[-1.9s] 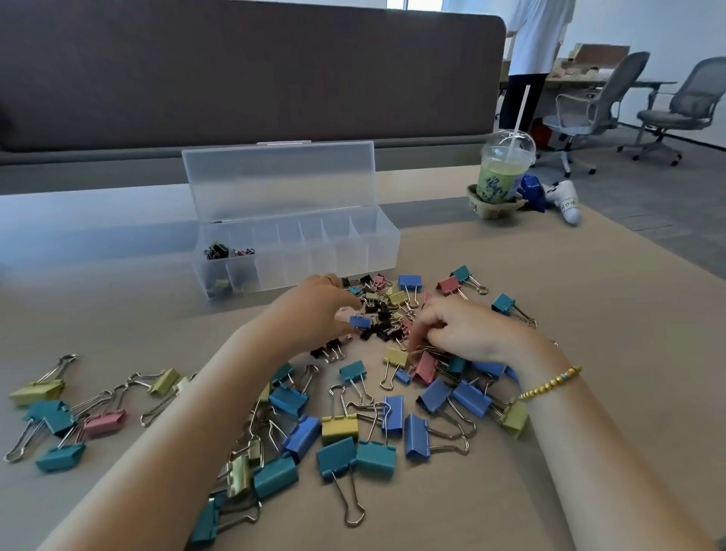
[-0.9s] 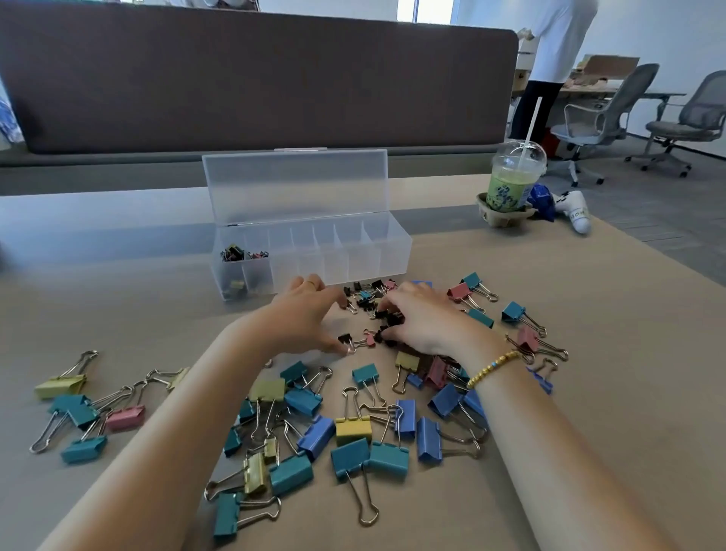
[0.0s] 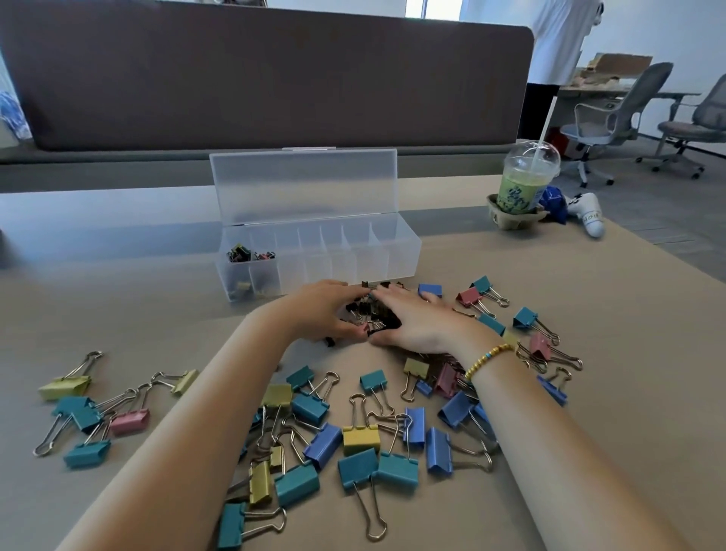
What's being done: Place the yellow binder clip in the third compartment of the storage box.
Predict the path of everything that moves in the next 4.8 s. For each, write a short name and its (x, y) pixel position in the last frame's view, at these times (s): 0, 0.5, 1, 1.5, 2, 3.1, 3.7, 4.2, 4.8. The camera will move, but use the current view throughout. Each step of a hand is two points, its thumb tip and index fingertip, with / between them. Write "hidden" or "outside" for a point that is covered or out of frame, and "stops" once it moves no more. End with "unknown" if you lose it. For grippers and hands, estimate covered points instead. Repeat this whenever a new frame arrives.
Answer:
left hand: (369, 332)/(374, 282) (342, 330)/(354, 281) (358, 329)/(368, 275) (341, 321)/(360, 298) (349, 316)/(359, 298) (320, 263)/(344, 258) (363, 311)/(351, 291) (358, 306)/(347, 292) (350, 260)/(351, 267)
right hand: (366, 335)/(369, 284) (366, 337)/(368, 286) (360, 334)/(369, 284) (349, 333)/(360, 294) (348, 328)/(367, 301) (411, 276)/(397, 275) (361, 313)/(370, 287) (356, 312)/(372, 290) (376, 291)/(382, 294)

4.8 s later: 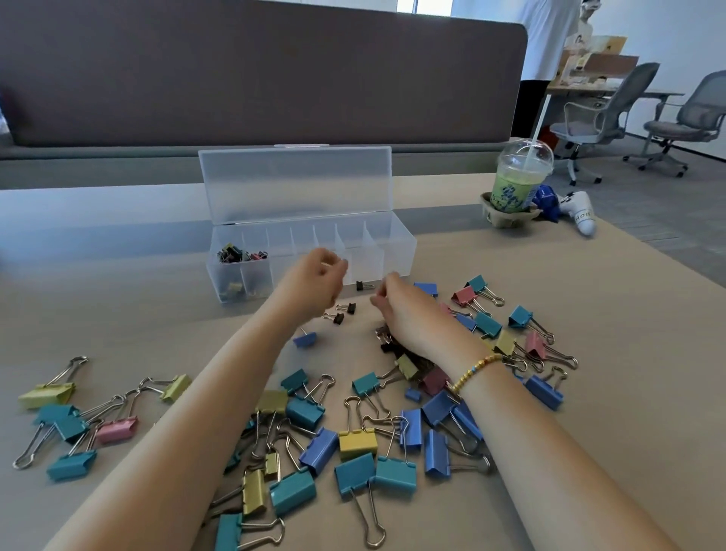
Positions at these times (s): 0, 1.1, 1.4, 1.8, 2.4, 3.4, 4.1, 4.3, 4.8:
bunch of small black binder clips: hidden hidden hidden hidden (329, 265) (346, 317) (328, 280) (328, 284) (321, 281)
bunch of small black binder clips: hidden (396, 321) (375, 324) (396, 309) (431, 283) (372, 322) (400, 301) (408, 295) (429, 278)
left hand: (344, 260)/(346, 268) (339, 318)/(332, 299) (335, 310)/(326, 304) (327, 314)/(330, 313) (344, 247)/(338, 258) (334, 311)/(327, 303) (329, 268)/(338, 272) (335, 264)/(332, 271) (322, 253)/(347, 253)
right hand: (371, 292)/(377, 295) (383, 344)/(411, 330) (381, 330)/(394, 311) (398, 309)/(395, 314) (434, 242)/(426, 267) (356, 326)/(378, 304) (376, 313)/(374, 295) (377, 310)/(371, 294) (418, 273)/(423, 274)

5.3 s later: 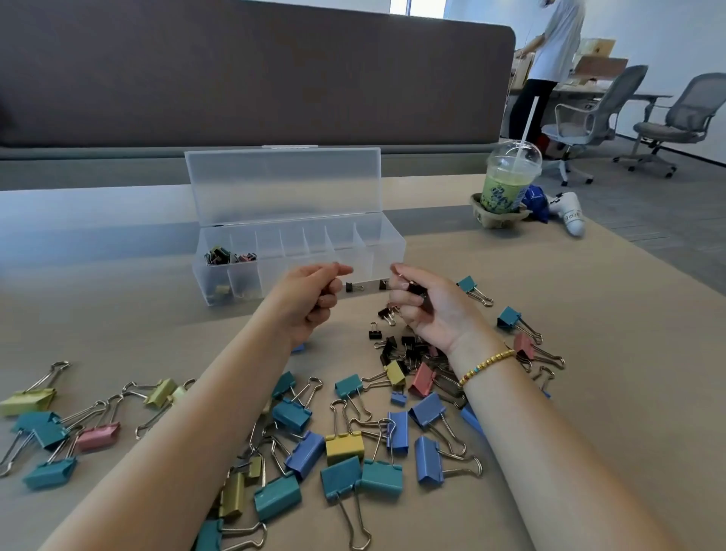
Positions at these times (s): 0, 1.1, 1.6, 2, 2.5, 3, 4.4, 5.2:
bunch of small black binder clips: hidden hidden (344, 294) (330, 284) hidden hidden (330, 314) hidden
bunch of small black binder clips: (415, 290) hidden (382, 278) (427, 280) (447, 301) (437, 334) (357, 331) (367, 323)
left hand: (336, 267)/(350, 272) (348, 297)/(340, 290) (339, 280)/(342, 296) (336, 266)/(345, 265) (366, 275)/(382, 278) (396, 362)/(380, 347) (321, 314)/(322, 301) (325, 331)/(323, 333)
right hand: (394, 268)/(397, 274) (395, 280)/(385, 278) (387, 285)/(393, 292) (409, 268)/(411, 271) (426, 281)/(416, 283) (414, 359)/(439, 355) (350, 338)/(357, 319) (377, 325)/(378, 317)

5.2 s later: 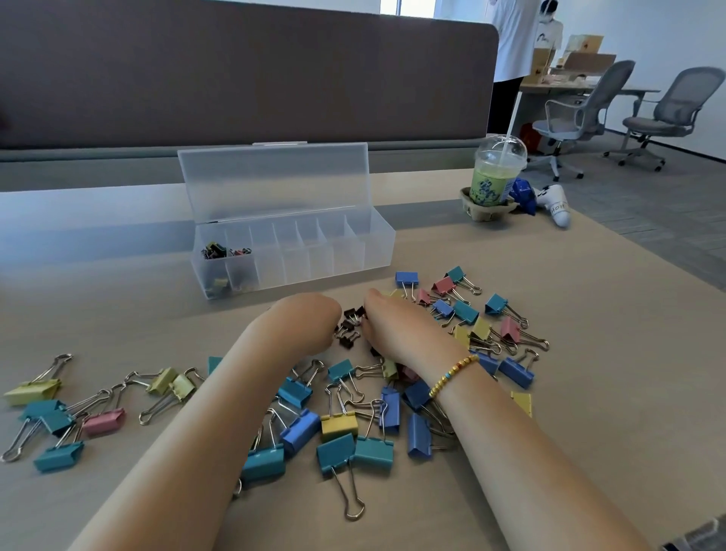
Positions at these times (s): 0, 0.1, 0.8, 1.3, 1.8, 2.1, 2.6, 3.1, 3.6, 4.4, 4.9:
bunch of small black binder clips: hidden hidden (307, 274) (330, 302) (349, 325) (335, 302) (304, 251) (324, 287) (331, 298) (341, 312) (343, 315)
bunch of small black binder clips: (360, 312) (369, 305) (422, 274) (401, 295) (383, 313) (388, 302) (439, 272) (445, 279) (414, 292) (370, 310) (393, 294)
left hand: (319, 321)/(318, 323) (319, 319)/(317, 319) (306, 228)/(316, 260) (351, 317)/(343, 299) (353, 328)/(340, 318) (335, 320)/(335, 312) (317, 224)/(314, 236) (339, 253)/(345, 260) (359, 308)/(360, 285) (342, 310)/(336, 299) (342, 312)/(332, 302)
right hand: (370, 314)/(370, 306) (363, 306)/(370, 305) (422, 237)/(413, 264) (380, 301)/(378, 299) (389, 315)/(387, 324) (378, 298)/(381, 303) (425, 251)/(434, 263) (426, 255)/(416, 254) (390, 296)/(376, 295) (359, 313)/(373, 298) (369, 299)/(373, 308)

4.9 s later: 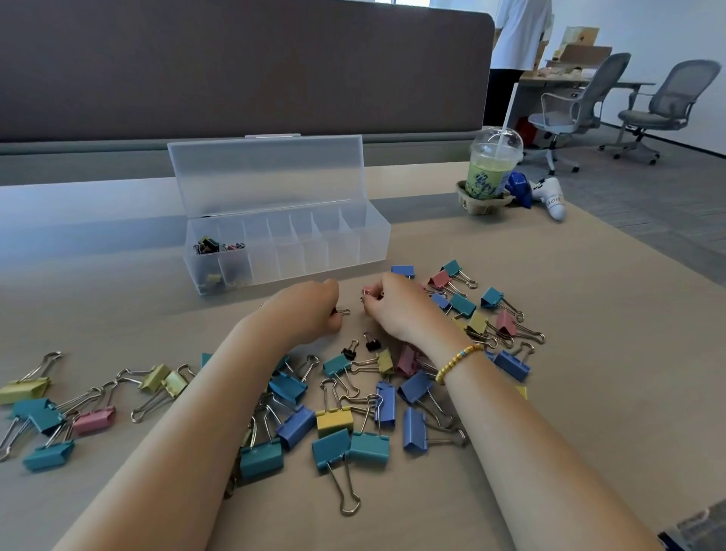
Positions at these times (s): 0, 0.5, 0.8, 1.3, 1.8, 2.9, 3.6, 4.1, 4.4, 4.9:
bunch of small black binder clips: (338, 310) (320, 274) (308, 274) (325, 302) (339, 326) (327, 307) (331, 312) (338, 311) (320, 260) (298, 264)
bunch of small black binder clips: (388, 288) (415, 268) (411, 269) (388, 300) (367, 326) (383, 310) (375, 310) (373, 308) (407, 272) (389, 279)
left hand: (337, 306)/(327, 297) (328, 263)/(339, 263) (327, 229)/(318, 262) (356, 324)/(335, 335) (351, 315)/(322, 317) (331, 306)/(340, 290) (333, 313)/(332, 296) (331, 306)/(324, 299) (334, 253)/(321, 271) (312, 225)/(311, 252)
right hand: (364, 294)/(369, 303) (400, 252)/(400, 253) (405, 228)/(397, 253) (370, 305)/(385, 310) (360, 340)/(373, 326) (375, 322)/(369, 299) (365, 315)/(364, 306) (365, 310)/(371, 302) (387, 249)/(388, 256) (371, 250)/(376, 261)

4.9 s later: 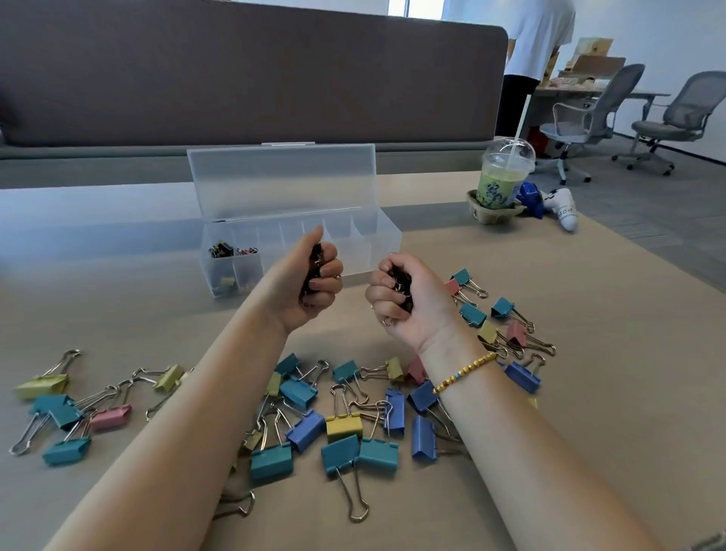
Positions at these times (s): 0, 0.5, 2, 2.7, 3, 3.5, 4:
bunch of small black binder clips: (312, 270) (176, 208) (235, 246) (219, 251) stops
bunch of small black binder clips: (400, 286) (290, 216) (253, 250) (248, 250) stops
left hand: (326, 232)/(325, 259) (191, 189)/(180, 203) (244, 214)/(256, 227) (208, 238)/(231, 241) (220, 232)/(237, 234) (193, 234)/(231, 240) (198, 247)/(230, 247)
right hand: (383, 258)/(388, 269) (281, 209)/(283, 207) (281, 203)/(268, 198) (270, 237)/(240, 252) (276, 233)/(245, 238) (278, 236)/(245, 244) (281, 240)/(249, 245)

